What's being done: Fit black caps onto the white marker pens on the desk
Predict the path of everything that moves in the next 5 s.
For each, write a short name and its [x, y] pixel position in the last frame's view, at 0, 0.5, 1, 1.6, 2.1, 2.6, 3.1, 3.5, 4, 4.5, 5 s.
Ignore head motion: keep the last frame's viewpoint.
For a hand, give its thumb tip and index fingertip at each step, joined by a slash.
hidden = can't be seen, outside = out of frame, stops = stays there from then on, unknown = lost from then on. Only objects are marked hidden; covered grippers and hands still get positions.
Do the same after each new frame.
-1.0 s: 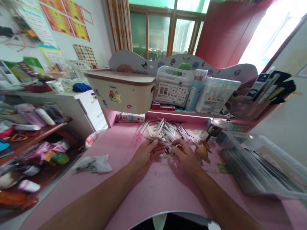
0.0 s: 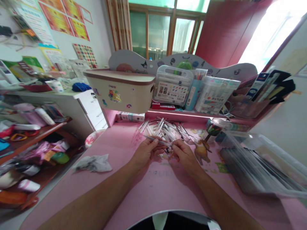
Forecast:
white translucent pen: [157, 141] [147, 139] [152, 146] [155, 147] [161, 152] [165, 155] [166, 154] [168, 153] [176, 144] [172, 154] [269, 139]
left hand: [160, 139]/[161, 140] [147, 131]/[148, 136] [153, 136]/[156, 140] [164, 146]/[166, 145] [168, 151]/[171, 156] [167, 152]/[172, 152] [167, 152]/[172, 153] [167, 152]/[171, 153] [168, 152]/[170, 157] [168, 148]/[168, 150] [163, 143]/[165, 140]
right hand: [171, 146]/[173, 150] [165, 154]/[162, 155] [162, 157]/[158, 155] [177, 142]/[173, 143] [178, 140]/[173, 141] [173, 144]/[173, 149] [173, 143]/[173, 149] [172, 143]/[173, 148] [179, 140]/[180, 140] [178, 157]/[175, 159] [255, 138]/[257, 136]

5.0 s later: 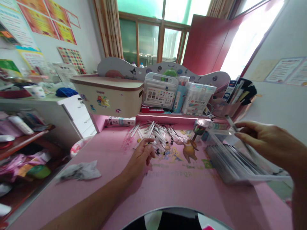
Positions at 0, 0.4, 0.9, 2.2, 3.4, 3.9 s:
white translucent pen: [238, 134] [229, 148] hidden hidden hidden hidden
left hand: [152, 144]/[154, 142] [150, 142]/[151, 141] [149, 142]/[150, 140] [151, 152]/[155, 154] [143, 140]/[146, 143] [143, 140]/[144, 143]
right hand: [229, 134]/[230, 132] [226, 137]/[226, 143] [228, 151]/[225, 153] [164, 149]/[165, 152] [176, 171]/[173, 173] [156, 153]/[155, 156]

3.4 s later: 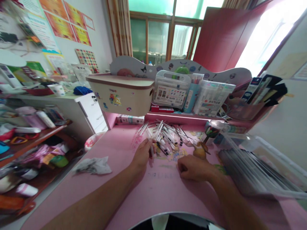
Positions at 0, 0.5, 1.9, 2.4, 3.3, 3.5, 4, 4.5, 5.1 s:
white translucent pen: [152, 149] [150, 150] [160, 161] [154, 146] [160, 145] [166, 143] [158, 142] stops
thin black pen refill: hidden hidden [187, 141] [175, 149] [171, 147] hidden hidden hidden hidden
left hand: [153, 139]/[155, 143] [152, 140]/[153, 143] [165, 152]/[163, 149] [151, 140]/[153, 141] [156, 142]/[157, 142] [154, 141]/[155, 141] [152, 140]/[154, 141] [156, 142]/[156, 141] [156, 143]/[157, 142]
right hand: [186, 175]/[183, 176] [165, 153]/[163, 156] [181, 145]/[182, 143] [181, 147]/[180, 146] [177, 145]/[176, 142] [172, 152]/[172, 143] [174, 153]/[171, 155] [175, 148]/[177, 145] [174, 145]/[174, 149]

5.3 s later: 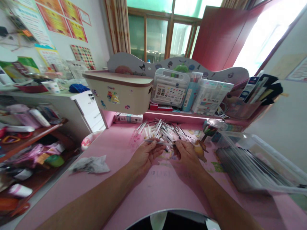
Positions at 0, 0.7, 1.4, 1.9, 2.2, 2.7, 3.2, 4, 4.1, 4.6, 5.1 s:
white translucent pen: [157, 142] [157, 142] [158, 142] [157, 142] [156, 144] [155, 152] [157, 158] [167, 155] stops
left hand: [156, 142]/[157, 141] [156, 141]/[157, 140] [157, 142]/[158, 141] [159, 142]/[159, 141] [150, 137]/[152, 140] [154, 141]/[158, 146] [163, 149]/[166, 152] [170, 157]/[172, 157] [170, 157]/[172, 158] stops
right hand: [174, 144]/[174, 150] [172, 147]/[173, 149] [173, 147]/[173, 148] [172, 145]/[173, 152] [172, 148]/[168, 148] [171, 151]/[168, 151] unknown

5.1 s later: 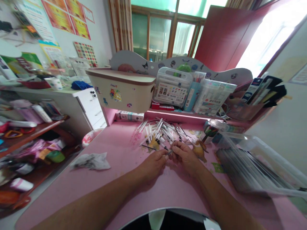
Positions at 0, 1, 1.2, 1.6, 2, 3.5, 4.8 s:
white translucent pen: [168, 153] [272, 138] [261, 148] [258, 164] hidden hidden hidden
left hand: [172, 157]/[172, 159] [173, 162]/[170, 163] [173, 162]/[170, 162] [174, 162]/[170, 163] [163, 154]/[162, 156] [154, 152]/[158, 155] [161, 149]/[161, 147]
right hand: [171, 148]/[172, 150] [277, 135]/[285, 136] [270, 151]/[273, 148] [265, 169]/[264, 170] unknown

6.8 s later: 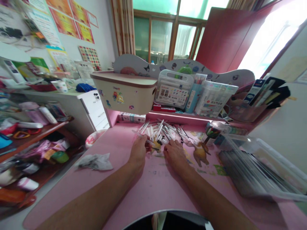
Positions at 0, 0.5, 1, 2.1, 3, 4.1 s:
white translucent pen: [151, 143] [149, 141] [146, 141] [157, 143] stops
thin black pen refill: hidden [167, 143] [173, 146] hidden hidden hidden
left hand: [148, 136]/[149, 140] [143, 136]/[145, 137] [141, 136]/[143, 137] [153, 139]/[156, 141] [158, 143]/[159, 143] [159, 144]/[161, 143]
right hand: [164, 150]/[164, 152] [178, 147]/[177, 149] [178, 150]/[177, 152] [173, 151]/[173, 153] [170, 149]/[172, 148] [171, 147]/[171, 150]

